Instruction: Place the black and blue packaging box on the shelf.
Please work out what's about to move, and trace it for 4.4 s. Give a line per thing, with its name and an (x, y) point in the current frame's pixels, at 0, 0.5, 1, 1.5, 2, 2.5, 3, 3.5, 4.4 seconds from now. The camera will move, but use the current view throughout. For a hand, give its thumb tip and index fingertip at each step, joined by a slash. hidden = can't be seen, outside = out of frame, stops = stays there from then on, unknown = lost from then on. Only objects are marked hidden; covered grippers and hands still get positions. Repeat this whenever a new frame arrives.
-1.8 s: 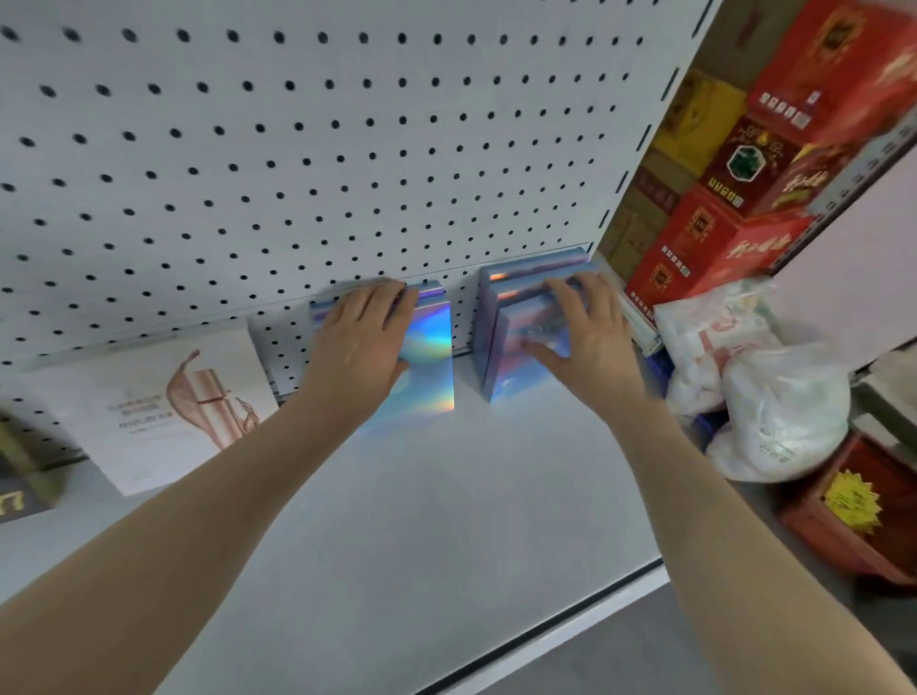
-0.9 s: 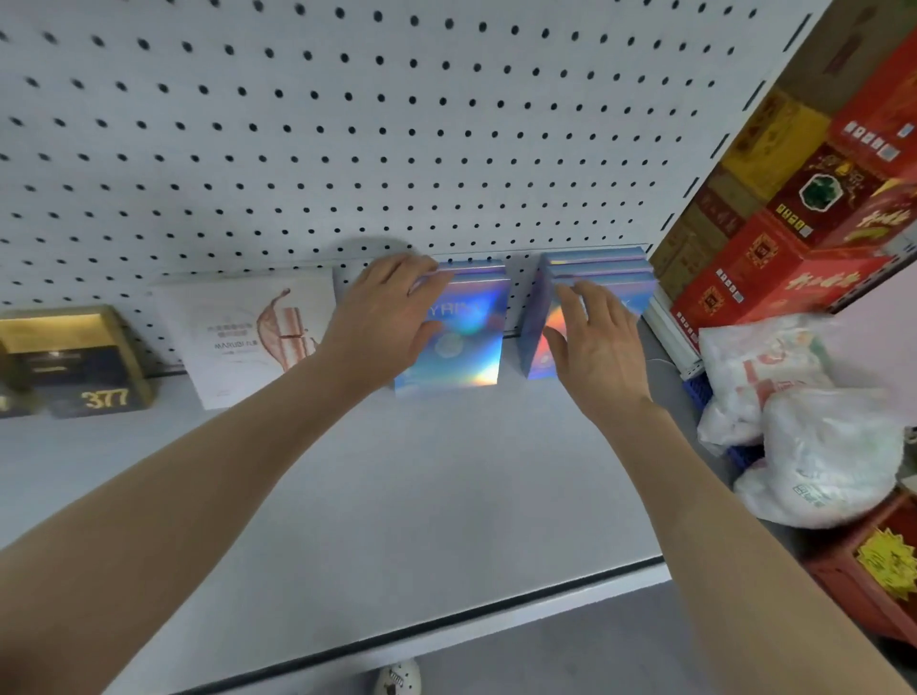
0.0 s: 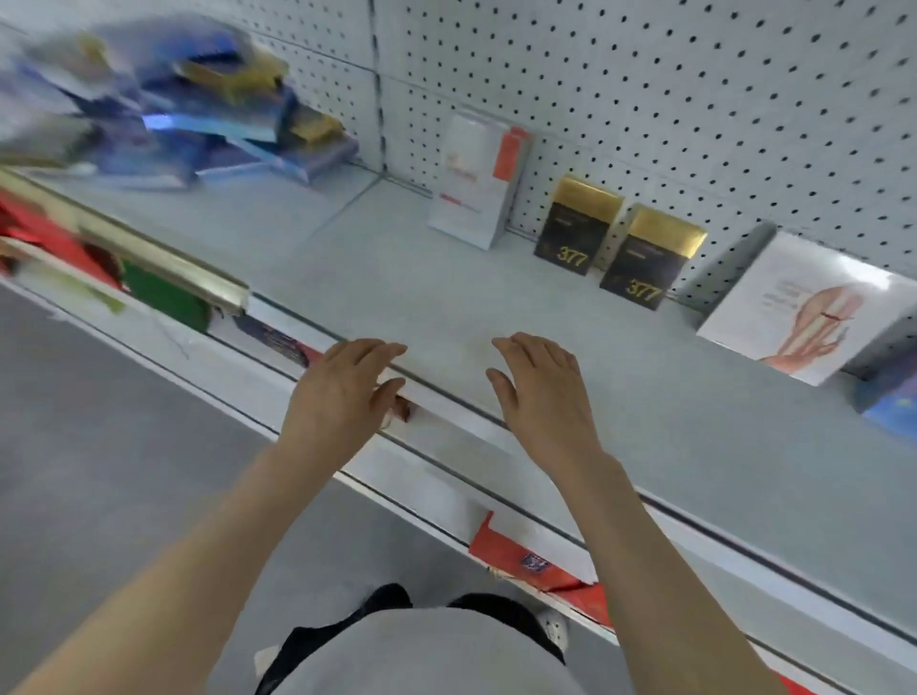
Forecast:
iridescent blue SYRINX box: (165, 40) (165, 40) (165, 40) (203, 62) (213, 58) (338, 139) (316, 181) (295, 179) (211, 260)
black and gold 377 box: (236, 75) (236, 75) hidden hidden hidden (258, 83) (266, 105) (248, 106) (207, 207)
left hand: (393, 382)/(395, 351) (100, 339)/(101, 308) (5, 197)/(6, 169) (31, 98)/(43, 70) (99, 65)/(109, 42) (222, 49)/(231, 51) (234, 99)/(249, 45) (205, 75)/(209, 75) (161, 177)/(181, 170)
right hand: (497, 371)/(503, 347) (258, 290)/(256, 268) (157, 69)/(151, 18) (217, 95)/(202, 56) (203, 40)/(243, 32) (340, 124)/(367, 124) (310, 144)/(331, 145) (299, 141)/(308, 148) (193, 246)/(216, 256)

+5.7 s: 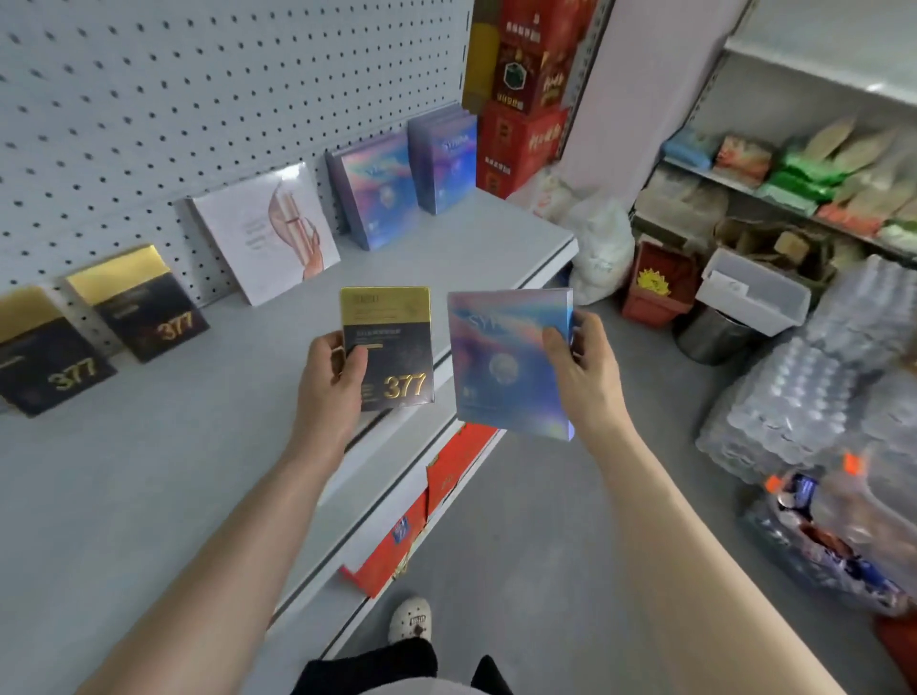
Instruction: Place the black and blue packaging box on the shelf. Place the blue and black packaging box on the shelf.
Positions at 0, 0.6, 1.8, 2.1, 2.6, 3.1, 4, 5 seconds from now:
iridescent blue SYRINX box: (509, 363) (439, 225) (392, 198) stops
black and gold 377 box: (387, 348) (354, 269) (352, 273) (272, 312) (151, 309) (140, 317) (152, 304) (152, 304)
left hand: (357, 344)/(354, 336) (336, 266)/(325, 259) (333, 280)/(322, 268) (249, 331)/(228, 316) (49, 367)/(5, 305) (55, 373)/(10, 309) outside outside
right hand: (550, 329)/(554, 326) (463, 184)/(463, 180) (349, 209)/(320, 193) (273, 277)/(241, 270) (159, 278)/(125, 262) (164, 322)/(114, 263) (67, 523)/(4, 508) outside

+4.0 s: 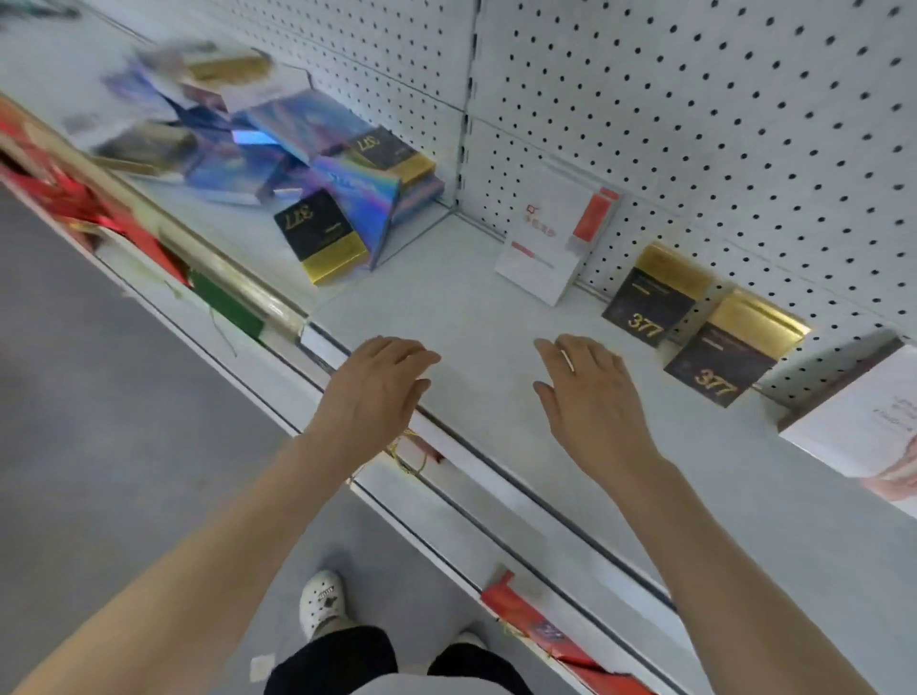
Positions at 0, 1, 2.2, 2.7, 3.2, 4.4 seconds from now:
black and gold 377 box: (319, 235) (313, 207) (507, 300) (631, 297) (637, 296) (650, 303)
iridescent blue SYRINX box: (358, 201) (358, 201) (410, 251) (489, 267) (509, 287) outside
left hand: (421, 384)/(431, 360) (234, 253)/(246, 224) (368, 213)/(377, 207) (460, 238)/(461, 222) (479, 264)/(482, 246) (863, 582)/(898, 573)
right hand: (545, 385)/(550, 348) (342, 238)/(369, 239) (552, 304)/(581, 303) (645, 285)/(646, 269) (661, 311)/(666, 265) outside

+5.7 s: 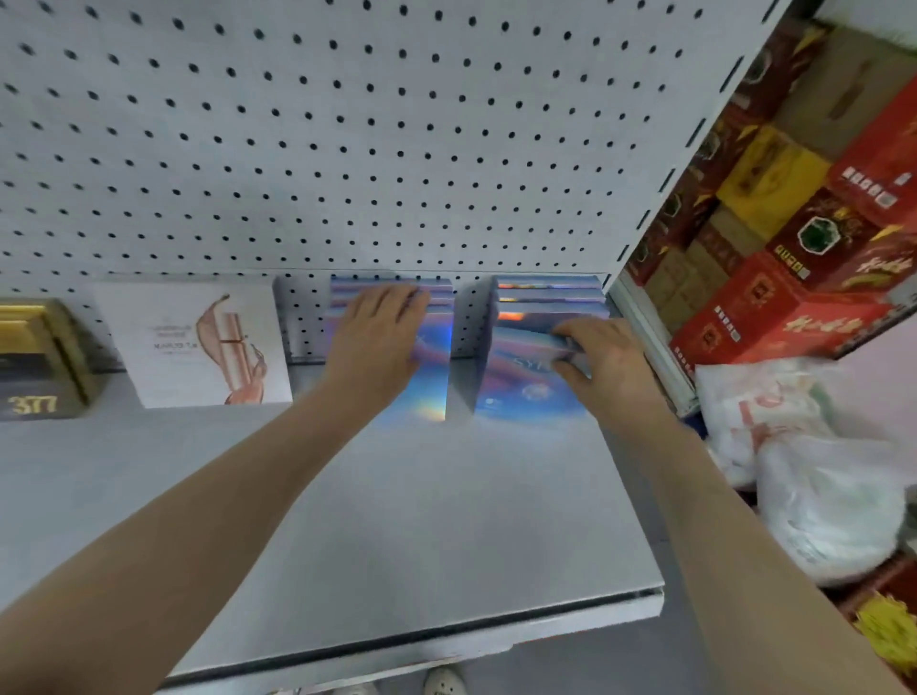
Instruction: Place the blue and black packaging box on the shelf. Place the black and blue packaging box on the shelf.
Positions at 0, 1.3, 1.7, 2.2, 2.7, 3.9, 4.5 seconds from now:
left hand: (406, 357)/(416, 299) (228, 521)/(210, 480) outside outside outside outside outside
right hand: (560, 361)/(558, 338) (345, 452)/(338, 417) outside outside outside outside outside

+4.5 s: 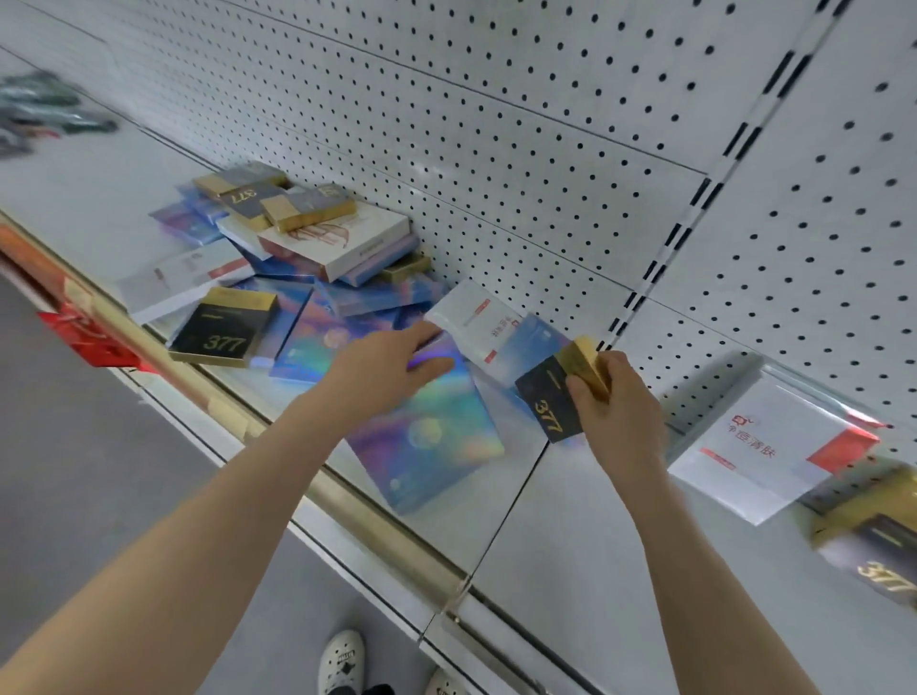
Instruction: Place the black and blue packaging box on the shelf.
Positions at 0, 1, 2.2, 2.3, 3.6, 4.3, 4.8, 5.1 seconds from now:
black and gold 377 box: (563, 390) (647, 516) outside outside outside stops
iridescent blue SYRINX box: (426, 427) (478, 479) outside outside outside outside outside outside
left hand: (448, 367)/(436, 339) (440, 470)/(434, 449) outside outside outside outside outside outside
right hand: (576, 379)/(587, 368) (694, 547)/(726, 540) outside outside outside outside outside outside

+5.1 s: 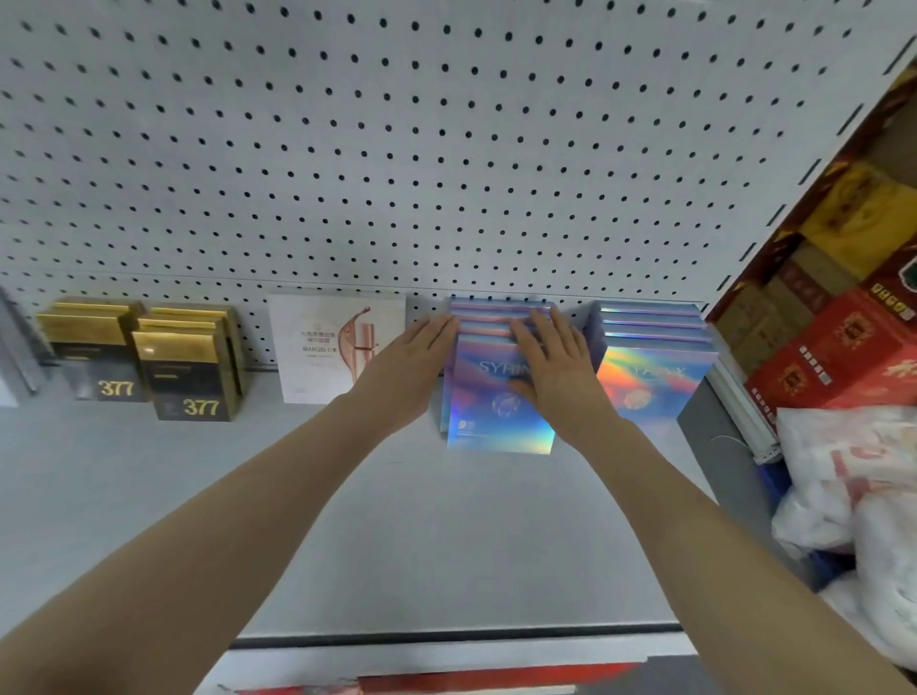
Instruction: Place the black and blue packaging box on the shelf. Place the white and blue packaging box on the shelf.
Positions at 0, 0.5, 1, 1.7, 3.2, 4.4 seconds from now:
left hand: (416, 371)/(449, 316) (354, 411)/(368, 364) outside outside outside outside
right hand: (513, 393)/(522, 338) (491, 395)/(486, 344) (132, 570)/(131, 511) outside outside outside

